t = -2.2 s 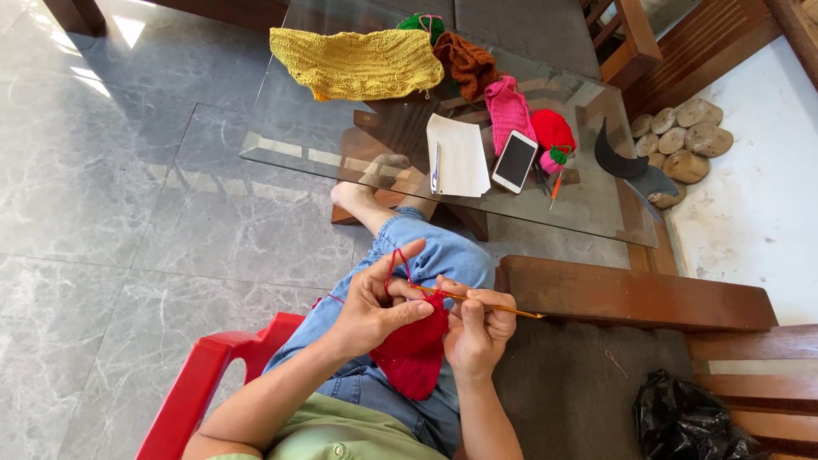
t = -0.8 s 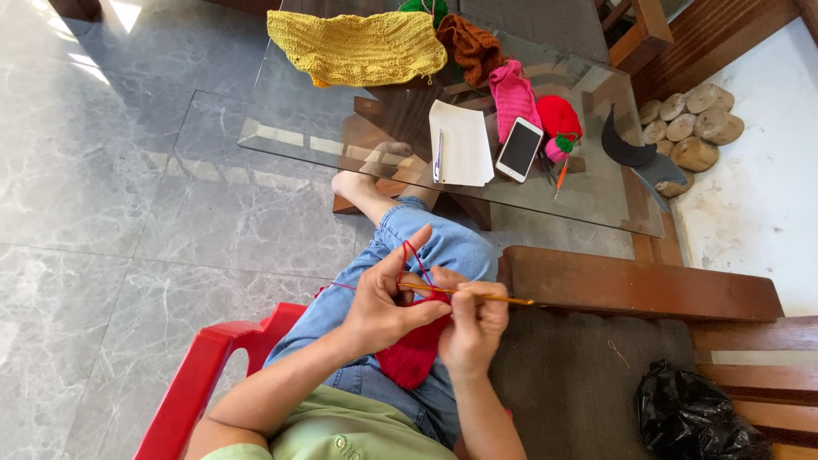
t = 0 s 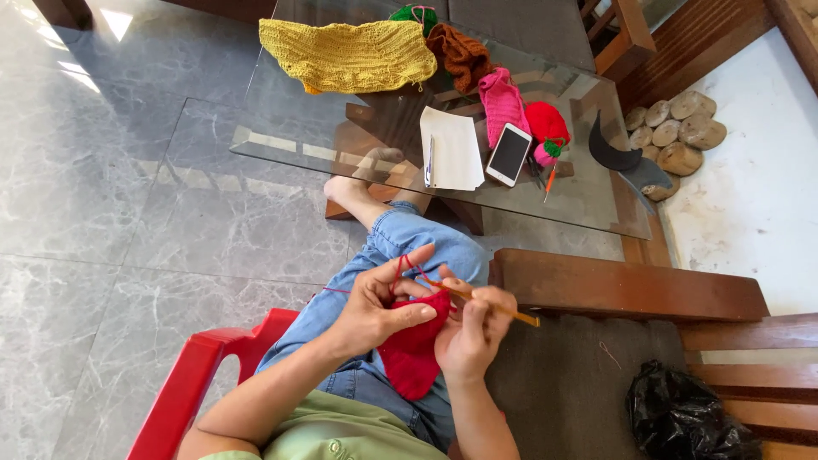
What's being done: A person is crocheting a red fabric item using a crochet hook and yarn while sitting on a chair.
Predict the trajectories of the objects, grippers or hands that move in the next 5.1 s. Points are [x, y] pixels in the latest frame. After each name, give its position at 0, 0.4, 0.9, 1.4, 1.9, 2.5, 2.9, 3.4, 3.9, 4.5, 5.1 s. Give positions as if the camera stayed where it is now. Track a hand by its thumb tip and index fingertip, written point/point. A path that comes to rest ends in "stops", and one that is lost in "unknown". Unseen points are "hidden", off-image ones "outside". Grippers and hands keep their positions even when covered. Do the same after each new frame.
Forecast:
red crocheted piece with yarn: [414, 350] [395, 342] [397, 346] [397, 342] [403, 342] [414, 332] [408, 340] [401, 333] [400, 339] [401, 343] [385, 340]
gold crochet hook: [481, 300] [474, 287] [438, 316] [483, 322] [455, 293] [468, 291] [445, 299] [484, 306] [493, 300] [434, 293] [484, 314]
left hand: [430, 310]/[429, 248] [415, 318]/[427, 260] [427, 305]/[419, 236] [417, 300]/[425, 253] [436, 318]/[437, 256] [410, 335]/[403, 215] [431, 298]/[406, 230] [422, 313]/[411, 230] [420, 305]/[427, 242] [429, 298]/[411, 227] [395, 315]/[424, 262]
right hand: [478, 302]/[478, 299] [477, 287]/[473, 287] [425, 306]/[428, 307] [466, 307]/[445, 295] [450, 289]/[448, 292] [474, 292]/[472, 290] [432, 293]/[437, 292] [472, 304]/[471, 304] [493, 299]/[489, 296] [437, 307]/[436, 309] [475, 318]/[483, 310]

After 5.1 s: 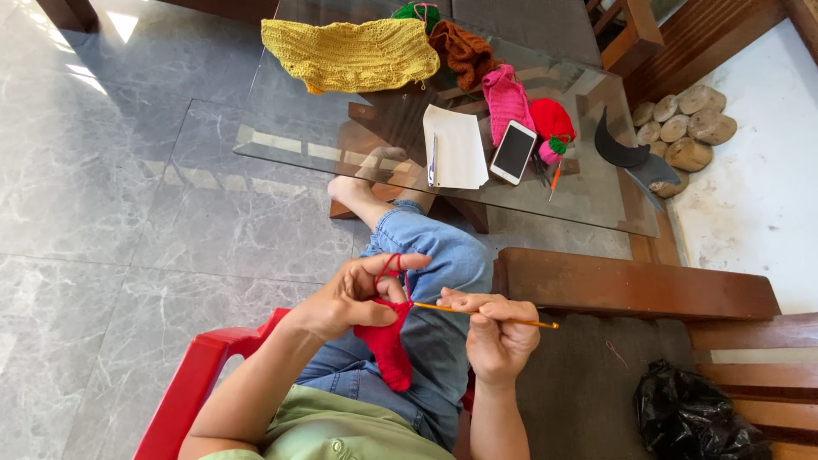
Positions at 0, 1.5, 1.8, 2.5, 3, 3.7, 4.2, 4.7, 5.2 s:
red crocheted piece with yarn: [386, 341] [417, 355] [395, 343] [381, 341] [383, 341] [389, 341] [407, 329] [415, 337] [401, 339]
gold crochet hook: [486, 314] [481, 300] [475, 288] [486, 305] [432, 318] [493, 319] [491, 294] [483, 305] [442, 292]
left hand: [396, 316]/[425, 262] [436, 317]/[432, 238] [426, 317]/[428, 241] [416, 317]/[431, 251] [423, 290]/[411, 231] [422, 303]/[431, 253] [415, 304]/[426, 271] [445, 320]/[417, 213] [432, 298]/[405, 220]
right hand: [476, 319]/[485, 311] [475, 303]/[482, 306] [486, 287]/[485, 285] [481, 305]/[482, 304] [416, 303]/[431, 309] [490, 315]/[491, 316] [493, 290]/[496, 294] [491, 307]/[493, 306] [444, 307]/[446, 305]

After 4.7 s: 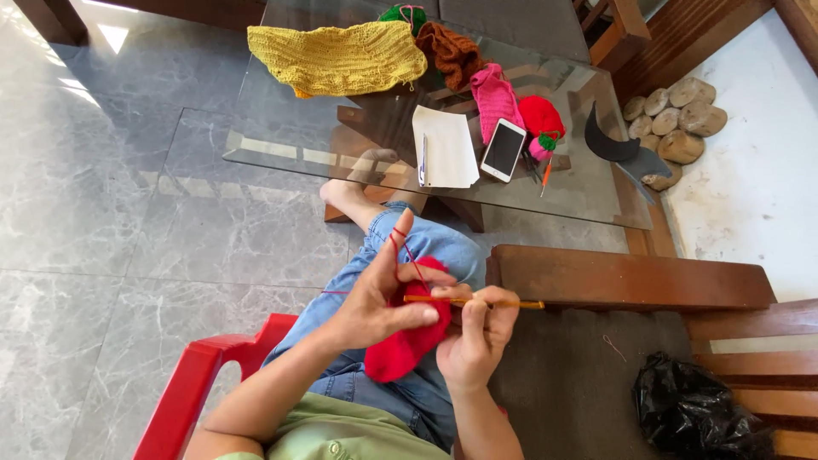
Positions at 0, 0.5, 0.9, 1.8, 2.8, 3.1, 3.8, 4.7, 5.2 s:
red crocheted piece with yarn: [406, 336] [393, 339] [387, 331] [397, 337] [390, 336] [396, 326] [415, 345] [383, 340] [379, 335]
gold crochet hook: [473, 302] [431, 290] [491, 312] [433, 289] [472, 294] [465, 289] [475, 308] [483, 299] [486, 312]
left hand: [435, 318]/[405, 212] [423, 296]/[394, 221] [414, 299]/[409, 234] [426, 296]/[407, 228] [422, 303]/[427, 258] [426, 305]/[430, 266] [415, 356]/[413, 213] [420, 326]/[399, 216] [418, 319]/[410, 219]
right hand: [481, 303]/[483, 303] [434, 305]/[435, 303] [479, 309]/[485, 303] [439, 304]/[437, 304] [467, 298]/[469, 294] [469, 289]/[470, 289] [485, 304]/[481, 301] [491, 298]/[483, 295] [485, 310]/[487, 307]

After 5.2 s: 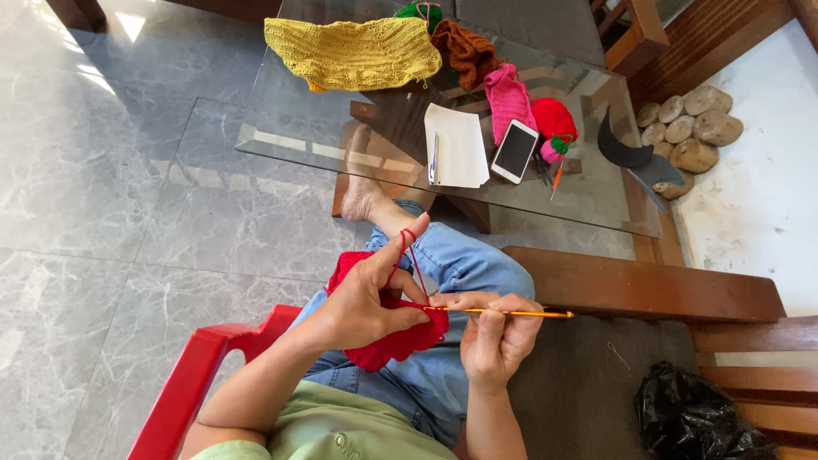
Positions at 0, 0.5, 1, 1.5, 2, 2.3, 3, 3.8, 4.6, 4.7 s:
red crocheted piece with yarn: [387, 330] [388, 335] [388, 337] [410, 342] [403, 345] [402, 346] [394, 342] [403, 350] [391, 348] [391, 350]
gold crochet hook: [496, 312] [431, 309] [480, 344] [463, 308] [447, 299] [446, 301] [494, 325] [442, 303] [494, 308] [494, 302]
left hand: [427, 316]/[422, 216] [428, 295]/[400, 218] [409, 308]/[398, 213] [431, 317]/[427, 228] [434, 293]/[394, 213] [434, 302]/[403, 219] [420, 308]/[419, 230] [433, 297]/[410, 224] [408, 323]/[443, 263] [404, 326]/[446, 270]
right hand: [494, 310]/[497, 307] [417, 307]/[422, 311] [469, 339]/[467, 341] [458, 304]/[452, 309] [441, 299]/[443, 296] [438, 305]/[443, 305] [489, 324]/[494, 322] [437, 305]/[438, 300] [501, 307]/[498, 305] [501, 301]/[498, 297]

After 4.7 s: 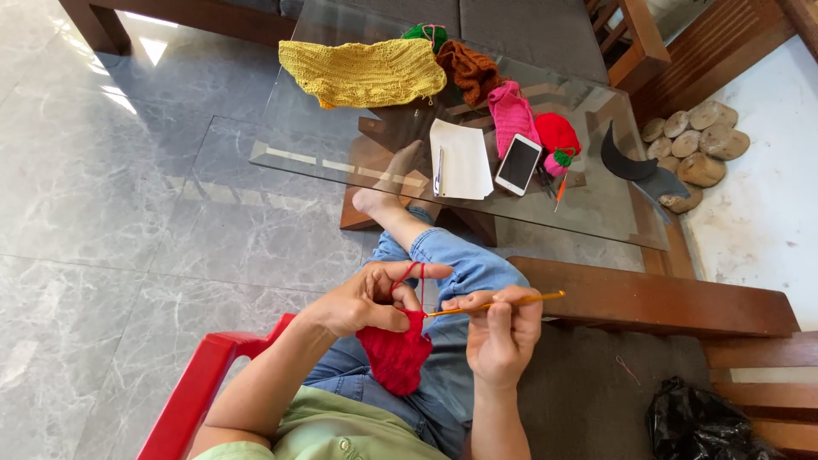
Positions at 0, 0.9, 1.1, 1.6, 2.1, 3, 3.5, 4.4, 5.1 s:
red crocheted piece with yarn: [395, 350] [403, 337] [413, 344] [392, 332] [390, 332] [407, 342] [403, 350] [423, 345] [410, 352]
gold crochet hook: [495, 304] [453, 326] [478, 320] [488, 295] [491, 303] [440, 327] [498, 349] [481, 322] [467, 311]
left hand: [408, 327]/[449, 273] [430, 302]/[414, 231] [440, 322]/[441, 245] [427, 325]/[437, 257] [426, 313]/[429, 301] [434, 298]/[427, 245] [429, 321]/[437, 252] [449, 301]/[423, 225] [434, 307]/[417, 228]
right hand: [502, 304]/[499, 300] [447, 329]/[455, 322] [476, 311]/[458, 299] [494, 294]/[494, 289] [491, 302]/[486, 298] [431, 324]/[438, 324] [488, 346]/[485, 345] [478, 315]/[475, 316] [471, 315]/[472, 314]

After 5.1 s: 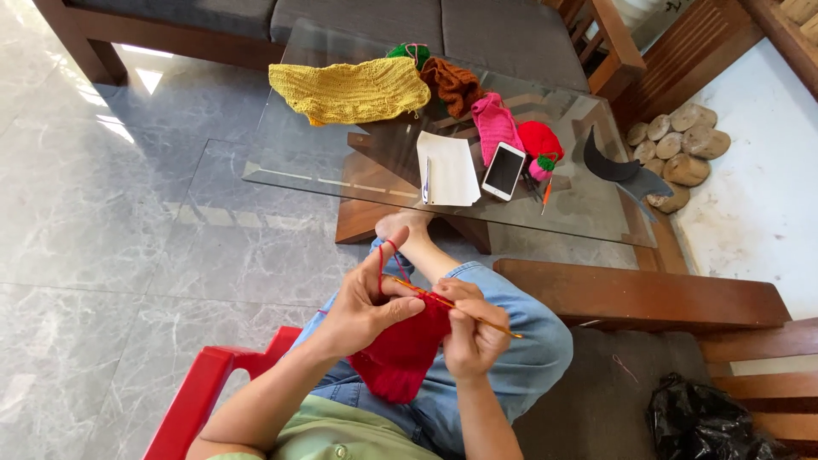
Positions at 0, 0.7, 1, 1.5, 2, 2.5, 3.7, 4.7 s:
red crocheted piece with yarn: [399, 348] [402, 351] [399, 345] [398, 354] [393, 352] [409, 346] [399, 357] [430, 334]
gold crochet hook: [451, 305] [485, 305] [460, 309] [445, 314] [493, 316] [464, 312] [481, 303] [487, 302]
left hand: [419, 302]/[401, 229] [418, 308]/[434, 257] [430, 305]/[415, 230] [431, 305]/[416, 233] [409, 317]/[432, 254] [435, 314]/[425, 237] [411, 319]/[434, 276] [407, 352]/[411, 243]
right hand: [456, 308]/[457, 308] [489, 306]/[484, 304] [455, 309]/[457, 305] [444, 320]/[445, 312] [490, 311]/[494, 311] [461, 314]/[465, 311] [489, 302]/[489, 297] [493, 301]/[498, 302]

